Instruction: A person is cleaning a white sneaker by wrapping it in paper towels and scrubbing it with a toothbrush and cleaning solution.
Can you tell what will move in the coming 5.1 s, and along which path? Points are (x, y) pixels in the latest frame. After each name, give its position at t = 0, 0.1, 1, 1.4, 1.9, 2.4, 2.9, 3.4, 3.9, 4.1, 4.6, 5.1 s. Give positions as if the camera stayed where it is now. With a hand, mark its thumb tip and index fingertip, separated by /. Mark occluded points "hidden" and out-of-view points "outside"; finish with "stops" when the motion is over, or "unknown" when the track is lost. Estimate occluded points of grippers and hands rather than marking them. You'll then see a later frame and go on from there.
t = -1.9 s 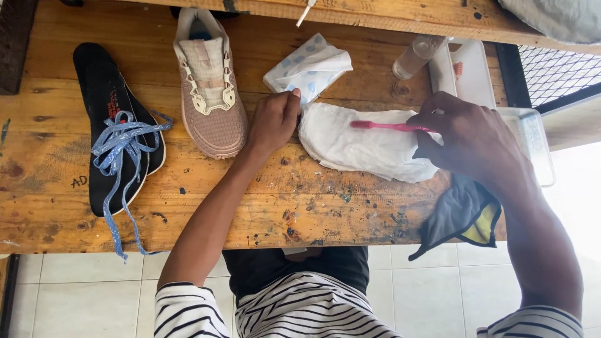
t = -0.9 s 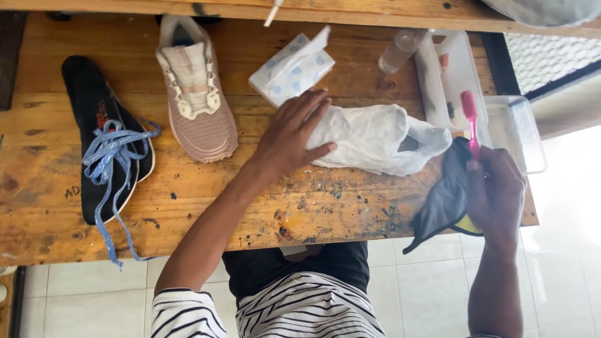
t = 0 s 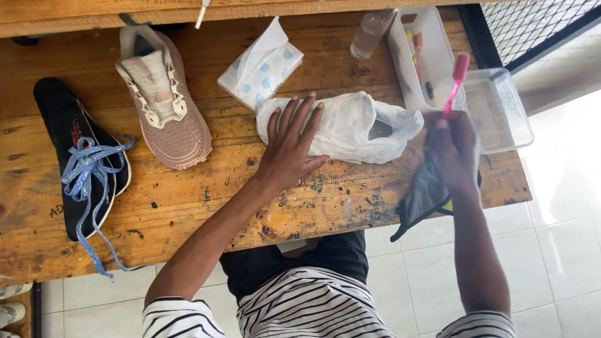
pink toothbrush: (452, 96) (429, 98) (378, 151) (376, 130) (381, 130) (383, 132) (417, 158) (382, 191) (474, 148) (494, 136) (496, 143) (346, 172)
left hand: (327, 158)/(323, 107) (326, 156)/(324, 107) (316, 150)/(321, 138) (340, 139)/(341, 108) (335, 127)/(342, 114) (335, 128)/(343, 115) (341, 133)/(343, 114) (346, 132)/(349, 107) (360, 189)/(362, 163) (366, 186)/(364, 172) (283, 168)/(284, 160) (295, 181)/(297, 158)
right hand: (441, 122)/(428, 118) (421, 123)/(414, 125) (405, 161)/(401, 155) (414, 130)/(399, 127) (409, 154)/(406, 151) (411, 152)/(408, 155) (458, 175)/(450, 163) (409, 196)/(404, 191) (488, 166)/(483, 159) (504, 158)/(500, 152) (505, 166)/(505, 159) (366, 167)/(363, 164)

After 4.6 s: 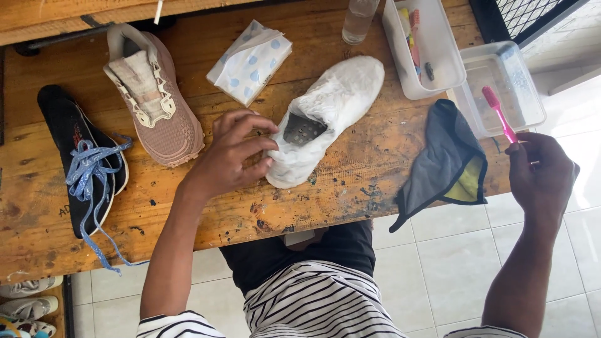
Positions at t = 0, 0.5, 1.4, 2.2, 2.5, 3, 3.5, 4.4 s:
pink toothbrush: (504, 124) (338, 162) (343, 147) (385, 119) (398, 138) (397, 123) (428, 143) (425, 155)
white tissue sheet: (249, 46) (249, 46) (249, 46) (249, 46) (249, 46) (249, 46) (249, 46) (229, 48)
left hand: (272, 160)/(273, 153) (284, 173)/(287, 150) (289, 165)/(288, 155) (286, 187)/(261, 126) (290, 181)/(253, 123) (292, 178)/(258, 121) (307, 208)/(271, 144) (229, 60)/(218, 51)
right hand: (514, 148)/(515, 140) (358, 155)/(355, 153) (359, 141)/(359, 138) (400, 134)/(396, 131) (416, 149)/(415, 144) (427, 121)/(420, 120) (448, 158)/(447, 154) (429, 181)/(435, 177)

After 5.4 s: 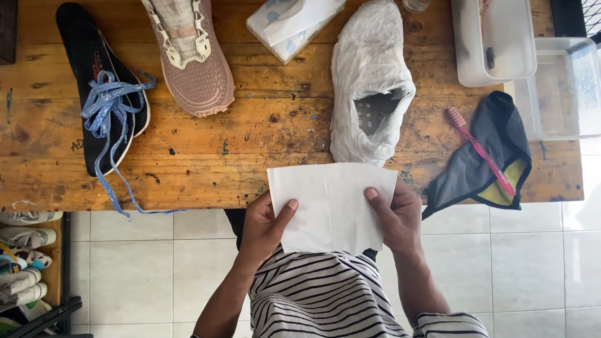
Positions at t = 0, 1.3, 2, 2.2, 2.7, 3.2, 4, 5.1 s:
white tissue sheet: (332, 207) (335, 206) (315, 193) (311, 204) (313, 199) (337, 208) (359, 205) (356, 225)
left hand: (295, 202)/(295, 203) (284, 201)/(283, 216) (300, 209)/(314, 202) (296, 198)/(298, 185) (284, 198)/(284, 176) (293, 206)/(296, 185) (319, 200)/(326, 185) (331, 231)/(327, 171)
right hand: (367, 186)/(369, 191) (394, 190)/(400, 198) (305, 231)/(295, 216) (343, 227)/(353, 207) (359, 230)/(380, 204) (381, 214)/(380, 202) (376, 207)/(382, 203) (377, 225)/(372, 220)

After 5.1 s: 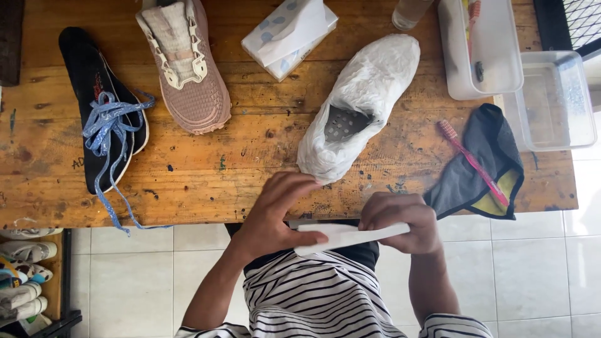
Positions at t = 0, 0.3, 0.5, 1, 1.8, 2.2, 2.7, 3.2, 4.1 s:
white tissue sheet: (351, 238) (352, 203) (346, 179) (344, 170) (336, 164) (334, 168) (335, 169) (334, 165) (326, 161)
left hand: (326, 244)/(323, 184) (314, 218)/(317, 198) (306, 184)/(310, 178) (307, 176)/(310, 170) (300, 155)/(301, 148) (311, 164)/(309, 155) (308, 161)/(309, 158) (311, 178)/(311, 161) (314, 166)/(301, 130)
right hand: (372, 238)/(367, 233) (370, 202)/(375, 198) (371, 171)/(374, 167) (378, 153)/(379, 151) (369, 149)/(371, 143) (359, 163)/(364, 148) (365, 147)/(366, 149) (336, 193)/(347, 166) (334, 171)/(370, 132)

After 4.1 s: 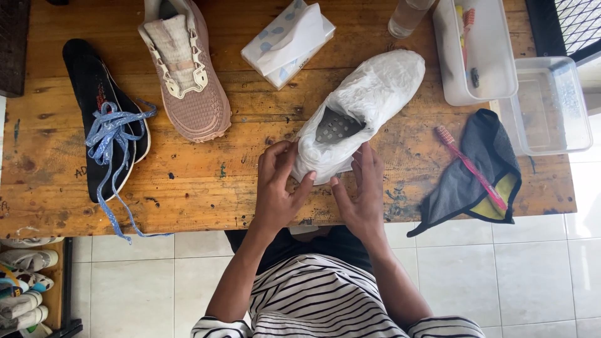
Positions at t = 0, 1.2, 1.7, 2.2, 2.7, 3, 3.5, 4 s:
pink toothbrush: (471, 168) (574, 133) (570, 142) (354, 196) (354, 212) (365, 204) (351, 201) (371, 201)
white tissue sheet: (324, 169) (336, 182) stops
left hand: (313, 175)/(299, 139) (313, 188)/(319, 166) (321, 190)/(322, 166) (298, 179)/(319, 162) (302, 180)/(324, 161) (326, 186)/(326, 162) (324, 180)/(323, 161) (344, 187)/(323, 165)
right hand: (333, 178)/(367, 140) (583, 143)/(581, 138) (585, 155)/(582, 150) (384, 201)/(373, 197) (381, 215)/(364, 214) (388, 205)/(377, 203) (373, 206)/(362, 205) (391, 201)/(385, 200)

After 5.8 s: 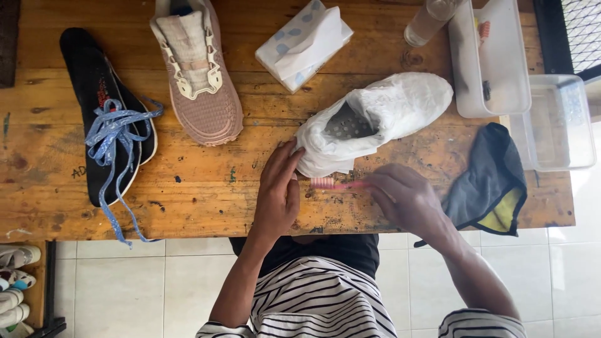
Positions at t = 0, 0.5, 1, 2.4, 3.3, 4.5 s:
pink toothbrush: (349, 185) (346, 175) (351, 170) (579, 147) (565, 163) (369, 177)
left hand: (292, 177)/(304, 151) (292, 178)/(305, 149) (292, 180)/(305, 150) (310, 183)/(303, 154) (313, 189)/(301, 154) (310, 188)/(301, 156)
right hand: (367, 186)/(361, 179) (364, 173)/(361, 170) (369, 170)/(368, 168) (585, 165)/(591, 165) (581, 180)/(581, 181) (397, 170)/(389, 175)

